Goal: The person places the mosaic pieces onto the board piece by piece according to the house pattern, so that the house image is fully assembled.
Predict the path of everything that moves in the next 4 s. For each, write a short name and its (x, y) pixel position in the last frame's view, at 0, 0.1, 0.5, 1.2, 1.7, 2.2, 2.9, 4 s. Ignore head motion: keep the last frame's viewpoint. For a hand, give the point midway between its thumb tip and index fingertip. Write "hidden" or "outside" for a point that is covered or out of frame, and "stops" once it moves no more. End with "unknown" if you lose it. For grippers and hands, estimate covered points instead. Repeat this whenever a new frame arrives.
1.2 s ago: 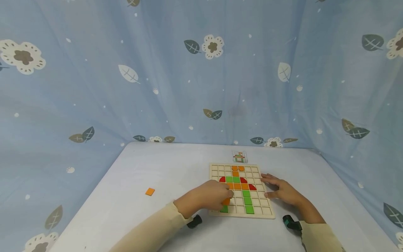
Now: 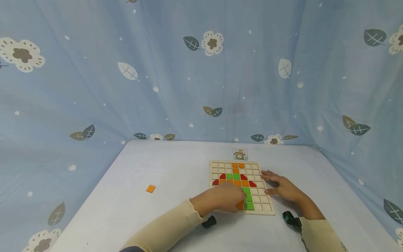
left hand: (240, 211) (240, 211) (240, 212) (240, 211) (239, 210) (229, 204) (198, 195) (161, 188)

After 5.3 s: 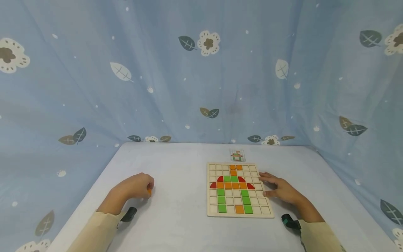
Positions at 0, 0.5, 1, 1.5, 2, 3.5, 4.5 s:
orange square tile: (149, 191) (156, 182) (165, 179) (178, 182) (189, 181) (220, 200) (232, 208)
left hand: (144, 195) (153, 186) (162, 183) (176, 186) (188, 186) (218, 205) (232, 214)

